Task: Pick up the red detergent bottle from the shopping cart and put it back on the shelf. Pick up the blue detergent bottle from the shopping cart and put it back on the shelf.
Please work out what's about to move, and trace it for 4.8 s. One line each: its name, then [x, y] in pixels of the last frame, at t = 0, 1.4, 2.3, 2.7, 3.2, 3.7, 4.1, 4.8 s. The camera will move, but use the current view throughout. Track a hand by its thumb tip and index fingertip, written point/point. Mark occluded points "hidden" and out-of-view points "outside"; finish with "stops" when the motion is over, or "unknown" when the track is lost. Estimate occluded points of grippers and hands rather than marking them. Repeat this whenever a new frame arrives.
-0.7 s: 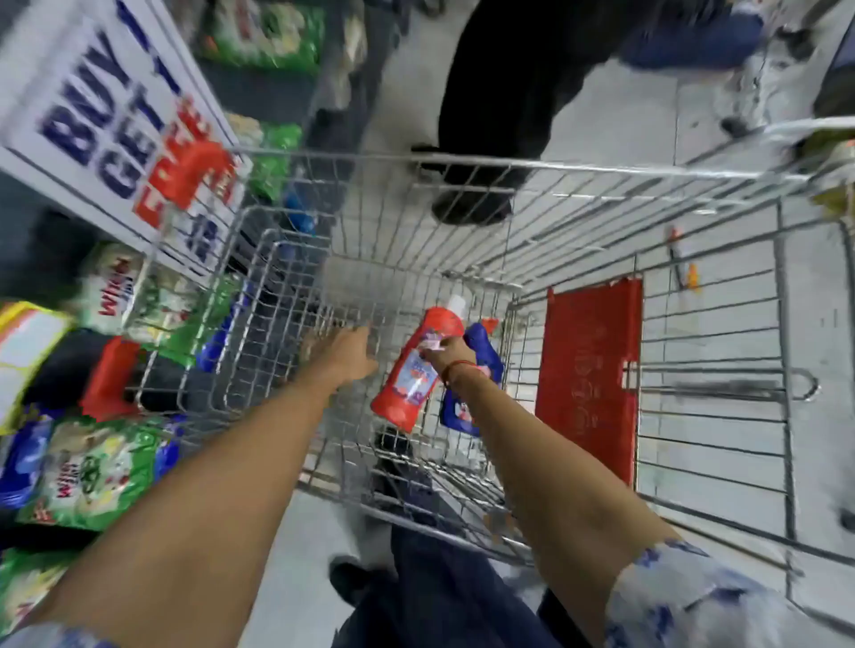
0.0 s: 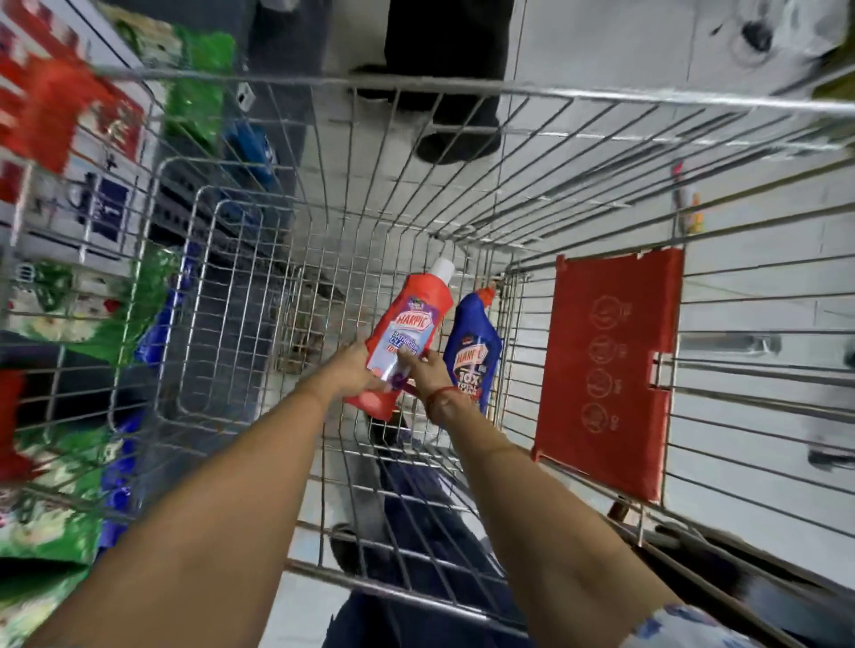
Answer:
blue Harpic bottle with orange cap: [472, 350] [472, 350] [472, 350] [472, 350] [472, 350] [462, 357] [460, 355] [364, 280]

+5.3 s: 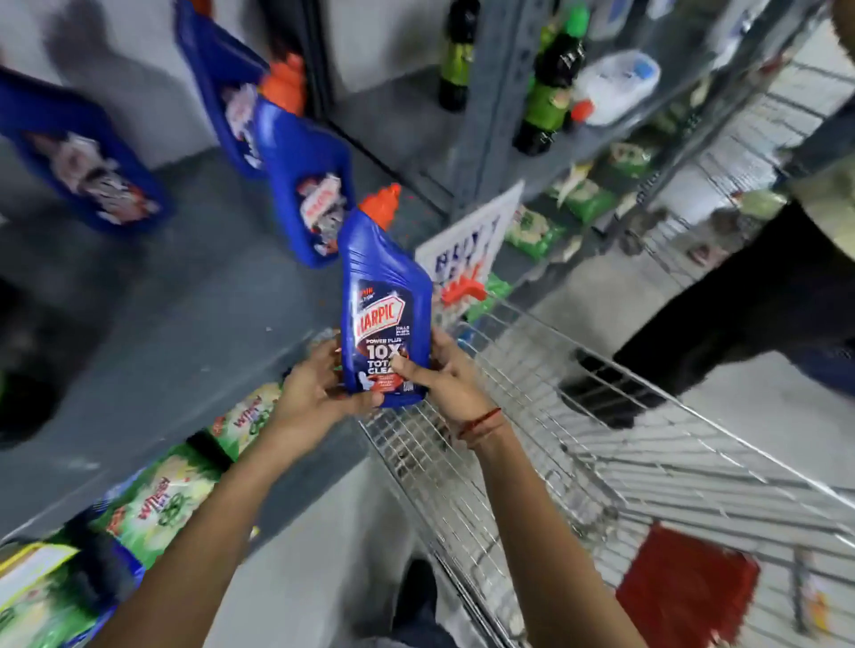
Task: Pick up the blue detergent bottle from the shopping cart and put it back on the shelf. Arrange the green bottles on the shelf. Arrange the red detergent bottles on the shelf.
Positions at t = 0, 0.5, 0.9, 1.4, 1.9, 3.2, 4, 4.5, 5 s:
blue Harpic bottle with orange cap: [385, 314] [145, 248] [151, 259] [156, 263] [157, 260] [193, 271] stops
blue Harpic bottle with orange cap: [305, 174] [305, 174] [305, 174] [327, 186] [331, 188] [337, 205] [337, 205] hidden hidden
dark Sunny bottle with green cap: [20, 394] [20, 394] [20, 394] [20, 394] [20, 394] outside outside stops
left hand: [381, 405]/[367, 347] [195, 345]/[136, 288] [201, 340]/[157, 306] [218, 339]/[178, 313] [218, 335]/[177, 309] outside outside outside outside
right hand: [392, 365]/[395, 330] [203, 309]/[199, 260] [202, 313]/[203, 262] [294, 266]/[372, 205] [297, 260]/[364, 208] outside/[15, 361] outside outside outside

